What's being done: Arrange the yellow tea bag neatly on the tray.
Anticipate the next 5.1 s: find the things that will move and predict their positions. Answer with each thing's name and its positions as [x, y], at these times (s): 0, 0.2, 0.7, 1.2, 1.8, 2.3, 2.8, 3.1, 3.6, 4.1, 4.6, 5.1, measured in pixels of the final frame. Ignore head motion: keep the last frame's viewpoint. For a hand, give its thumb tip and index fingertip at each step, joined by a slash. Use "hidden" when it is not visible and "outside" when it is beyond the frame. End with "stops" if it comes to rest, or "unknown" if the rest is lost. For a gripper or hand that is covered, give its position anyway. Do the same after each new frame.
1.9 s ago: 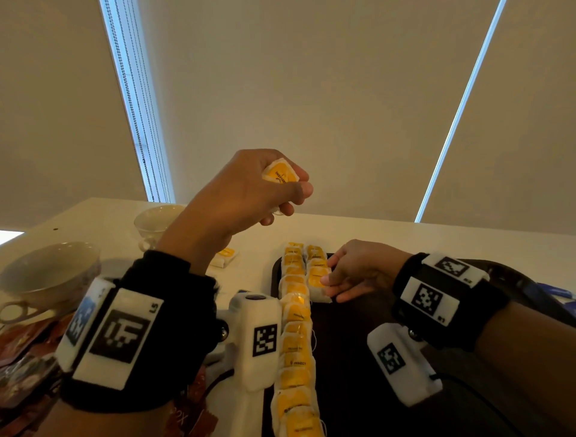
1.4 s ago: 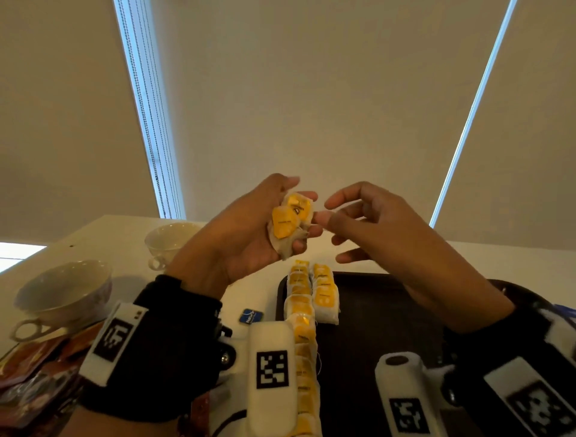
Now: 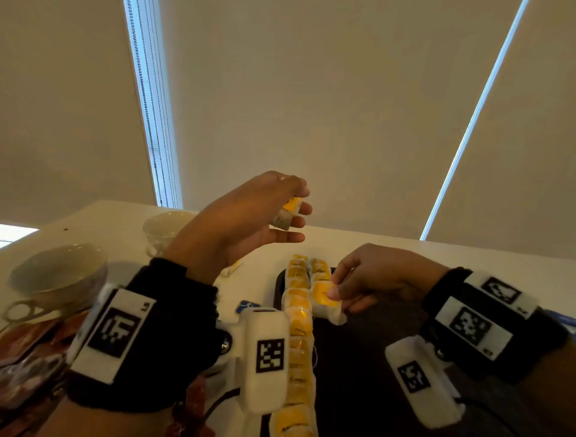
yellow-tagged tea bag: [287, 214] [284, 212] [289, 218] [292, 225] [304, 216] [319, 236] [327, 255] [329, 298] [331, 317] [327, 324] stops
left hand: [308, 185]/[312, 187] [306, 186]/[310, 185] [315, 191]/[316, 189] [321, 202]/[322, 196] [308, 214]/[321, 201] [332, 235]/[337, 222] [339, 233]/[336, 235] [336, 225]/[329, 228] [329, 222]/[325, 222] [312, 214]/[307, 215] [272, 196]/[270, 199] [215, 191]/[218, 192]
right hand: [329, 296]/[329, 286] [325, 300]/[322, 292] [330, 301]/[327, 293] [325, 298]/[325, 281] [326, 211]/[319, 206] [327, 230]/[328, 233] [336, 252]/[335, 251] [337, 293]/[337, 294] [339, 314]/[335, 318] [334, 321]/[342, 316] [316, 319]/[320, 309] [515, 219]/[431, 212]

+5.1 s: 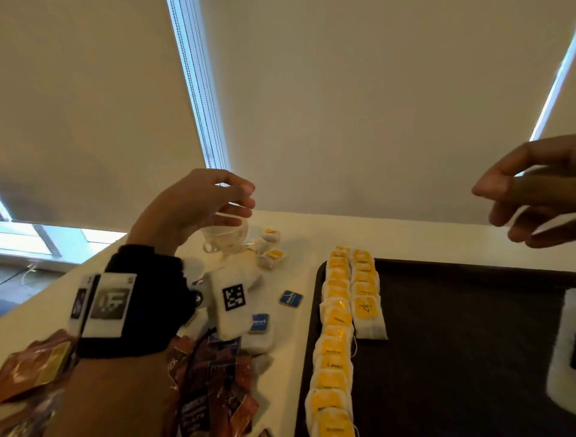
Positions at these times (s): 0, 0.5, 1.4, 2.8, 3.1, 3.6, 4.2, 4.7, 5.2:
yellow-tagged tea bag: hidden hidden [281, 238] hidden hidden [397, 194] [407, 227] [402, 212] [398, 337]
yellow-tagged tea bag: hidden hidden hidden [286, 250] [303, 242] [390, 254] [388, 266] [339, 254] [343, 267]
left hand: [252, 190]/[255, 191] [277, 247]/[270, 246] [275, 234]/[269, 235] [293, 249]/[280, 246] [309, 239]/[301, 235] [407, 253]/[404, 238] [404, 268]/[406, 257] [356, 253]/[355, 241] [361, 272]/[352, 260]
right hand: [541, 194]/[468, 193] [483, 213]/[453, 219] [568, 220]/[477, 216] [509, 197]/[473, 206] [457, 201]/[444, 213] [395, 194]/[383, 225] [398, 215]/[395, 217] [412, 182]/[407, 182] [390, 304]/[387, 307]

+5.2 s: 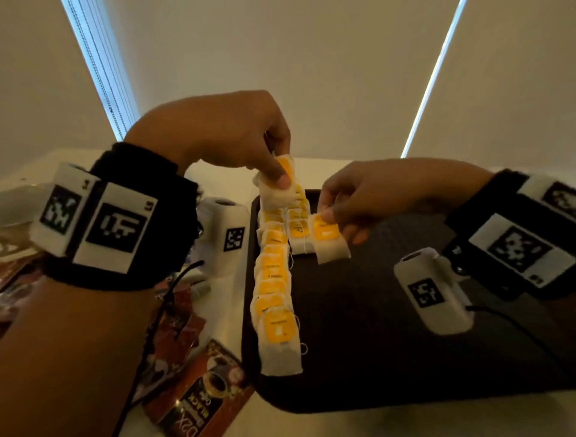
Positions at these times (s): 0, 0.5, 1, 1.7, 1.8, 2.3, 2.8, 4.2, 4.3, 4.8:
yellow-tagged tea bag: [328, 237] [309, 245] [305, 245] [305, 245] [305, 245] [305, 245] [305, 245] hidden hidden hidden
yellow-tagged tea bag: [278, 183] [284, 184] [284, 195] [298, 196] [300, 197] [311, 208] [301, 209] [308, 251] stops
yellow-tagged tea bag: hidden hidden hidden hidden hidden [294, 184] [289, 181] [290, 192] [291, 196] [320, 230]
left hand: [295, 186]/[286, 175] [300, 187]/[293, 171] [299, 196]/[291, 183] [310, 191]/[304, 184] [311, 193]/[309, 183] [289, 189]/[309, 169] [302, 182]/[313, 172] [294, 189]/[304, 174] [297, 192]/[307, 177] [317, 136]/[310, 144]
right hand: [321, 215]/[318, 220] [306, 229]/[304, 228] [300, 209]/[299, 202] [297, 190]/[301, 163] [301, 183]/[302, 169] [316, 198]/[316, 195] [316, 203]/[312, 194] [309, 238]/[301, 214] [300, 221]/[295, 191] [314, 229]/[310, 218]

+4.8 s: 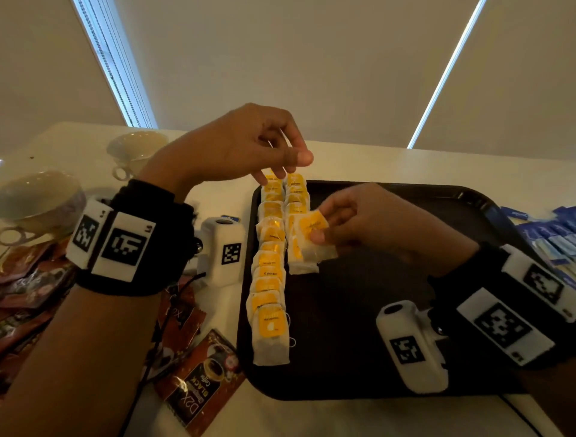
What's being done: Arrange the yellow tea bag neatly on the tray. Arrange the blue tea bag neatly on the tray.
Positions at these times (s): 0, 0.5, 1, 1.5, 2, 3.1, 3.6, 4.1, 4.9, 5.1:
yellow-tagged tea bag: [314, 235] [308, 269] [304, 265] stops
blue-tagged tea bag: hidden hidden hidden hidden hidden hidden [264, 174] [290, 163] [404, 80] [402, 81]
blue-tagged tea bag: hidden hidden hidden hidden hidden hidden hidden hidden [184, 123] [202, 142]
left hand: [315, 150]/[309, 149] [301, 151]/[297, 147] [286, 141]/[282, 136] [261, 122]/[259, 119] [167, 126]/[170, 129] [150, 205]/[145, 198] [277, 162]/[280, 158] [290, 145]/[301, 148] [183, 108]/[198, 96] [200, 123]/[230, 110]
right hand: [309, 235]/[306, 222] [304, 260]/[307, 258] [295, 252]/[317, 264] [292, 266]/[313, 274] [321, 295]/[311, 287] [344, 286]/[321, 277] [260, 194]/[258, 125] [321, 128]/[293, 116] [388, 86]/[365, 91] [387, 90]/[361, 96]

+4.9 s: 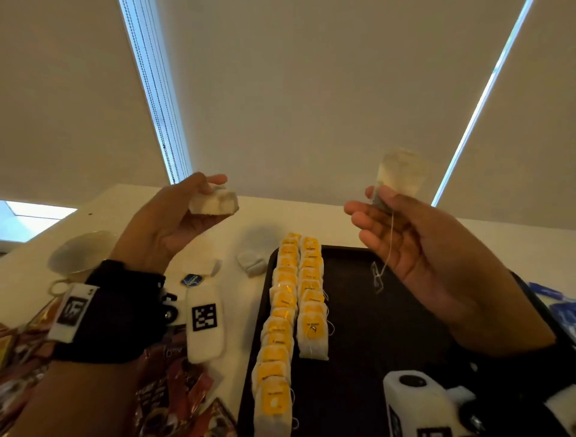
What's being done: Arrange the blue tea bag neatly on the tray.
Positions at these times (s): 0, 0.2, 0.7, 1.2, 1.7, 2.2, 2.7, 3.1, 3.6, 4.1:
blue-tagged tea bag: [398, 179] [397, 179] [368, 209] [318, 181] [305, 188] [300, 188] [318, 288] [320, 259] [325, 253] [335, 240]
blue-tagged tea bag: [214, 201] [227, 216] [294, 210] [265, 184] [260, 190] [251, 192] [286, 246] [292, 228] [289, 221] [296, 230]
left hand: [216, 189]/[228, 180] [227, 200]/[253, 191] [325, 199]/[339, 212] [299, 168]/[301, 186] [298, 182]/[283, 190] [287, 181]/[294, 188] [315, 259]/[318, 270] [316, 225]/[312, 234] [317, 215]/[313, 227] [326, 209]/[322, 226]
right hand: [384, 184]/[365, 186] [385, 186]/[362, 189] [354, 210]/[331, 214] [338, 222]/[314, 243] [328, 236]/[317, 274] [326, 281]/[304, 289] [351, 231]/[347, 230] [342, 232]/[336, 228] [332, 245]/[332, 242] [342, 228]/[343, 230]

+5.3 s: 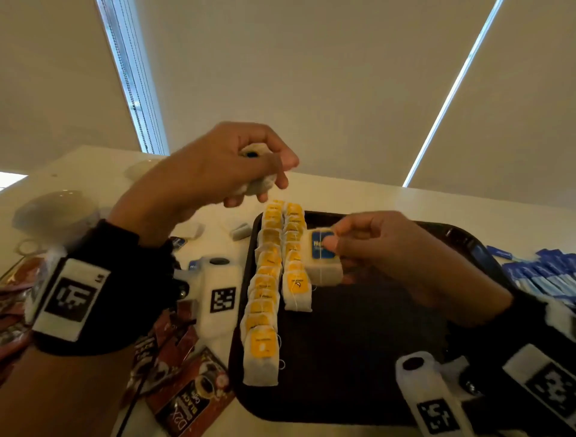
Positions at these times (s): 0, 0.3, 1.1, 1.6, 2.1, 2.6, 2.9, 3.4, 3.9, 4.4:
blue-tagged tea bag: [321, 256] [302, 314] [297, 306] [296, 305] [292, 290] stops
blue-tagged tea bag: [256, 164] [239, 159] [233, 160] [234, 157] [272, 192] [299, 207] [301, 226] [301, 322] [296, 318] [296, 318]
blue-tagged tea bag: hidden hidden hidden hidden [248, 208] hidden hidden hidden [242, 194] [280, 208]
left hand: [292, 156]/[294, 162] [280, 146]/[282, 152] [274, 148]/[275, 154] [274, 140]/[275, 153] [296, 144]/[303, 195] [291, 189]/[292, 191] [301, 201]/[301, 203] [291, 175]/[290, 175] [281, 129]/[298, 164] [295, 136]/[323, 177]
right hand: [323, 241]/[322, 241] [306, 299]/[302, 296] [305, 291]/[304, 272] [299, 284]/[300, 264] [271, 183]/[281, 174] [308, 195]/[303, 199] [314, 219]/[313, 219] [311, 314]/[306, 309] [288, 277]/[301, 272] [284, 206]/[277, 204]

